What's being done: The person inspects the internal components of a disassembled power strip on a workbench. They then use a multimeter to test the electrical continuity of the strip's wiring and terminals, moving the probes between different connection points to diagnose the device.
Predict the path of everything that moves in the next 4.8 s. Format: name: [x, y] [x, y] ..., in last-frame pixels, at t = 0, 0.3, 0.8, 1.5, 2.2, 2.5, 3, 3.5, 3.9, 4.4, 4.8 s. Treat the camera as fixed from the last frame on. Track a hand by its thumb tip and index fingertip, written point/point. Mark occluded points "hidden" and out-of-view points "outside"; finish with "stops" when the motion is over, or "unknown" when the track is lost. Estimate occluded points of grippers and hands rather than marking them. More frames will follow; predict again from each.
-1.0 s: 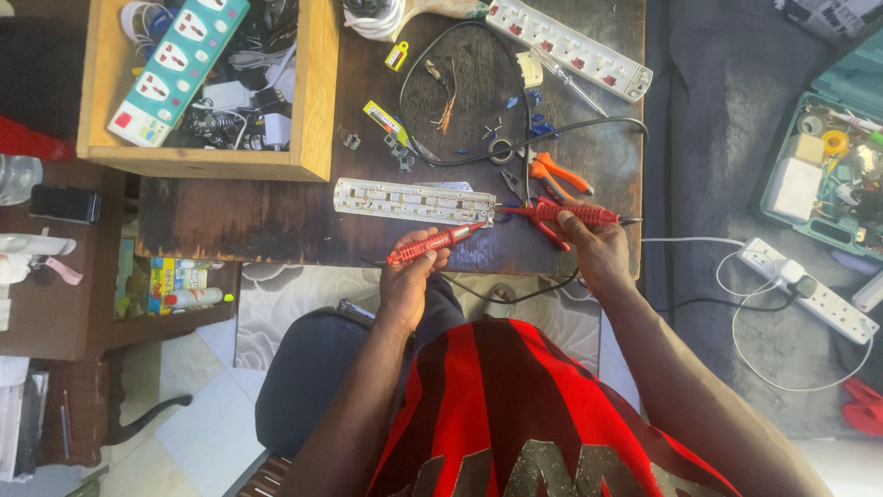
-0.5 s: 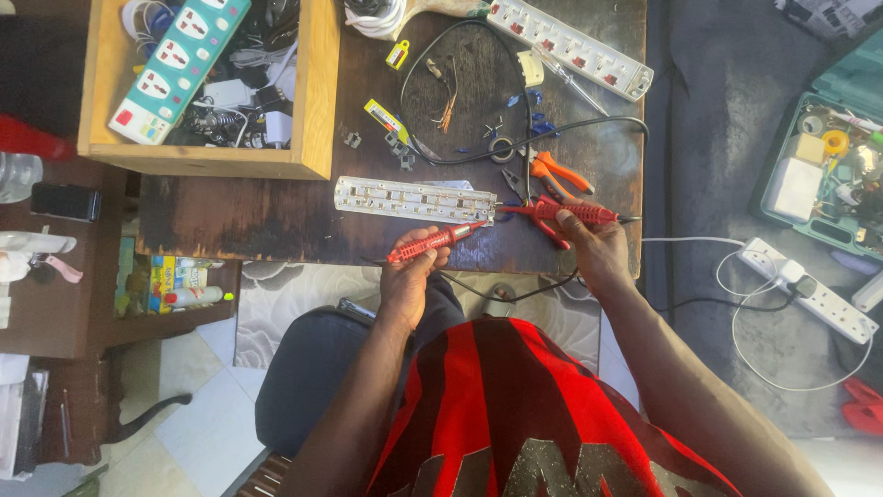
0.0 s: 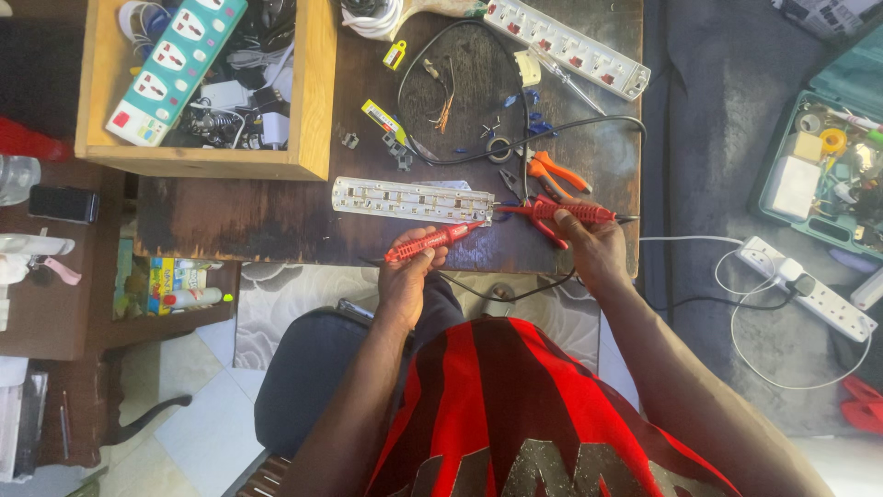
red tester probe with display: [429, 243] [428, 243] [429, 243] [429, 243] [430, 242] [430, 243] [419, 253] [420, 258] [424, 259] [430, 255] [433, 253]
red ribbed tester probe: [566, 211] [565, 212] [565, 211] [566, 206] [565, 205] [565, 205] [578, 204] [579, 213] [580, 220] [589, 221] [574, 221]
left hand: [429, 249]/[425, 232] [429, 249]/[423, 233] [428, 248]/[423, 233] [429, 249]/[424, 233] [430, 250]/[425, 232] [430, 250]/[426, 233] [414, 259]/[411, 242] [414, 263]/[411, 246] [416, 262]/[414, 245] [424, 259]/[420, 243] [427, 260]/[424, 243]
right hand: [561, 213]/[559, 204] [560, 214]/[560, 205] [561, 214]/[560, 204] [562, 208]/[559, 198] [561, 206]/[560, 197] [562, 205]/[559, 196] [575, 202]/[570, 196] [578, 210]/[573, 202] [577, 219]/[572, 210] [587, 219]/[584, 212] [574, 219]/[571, 209]

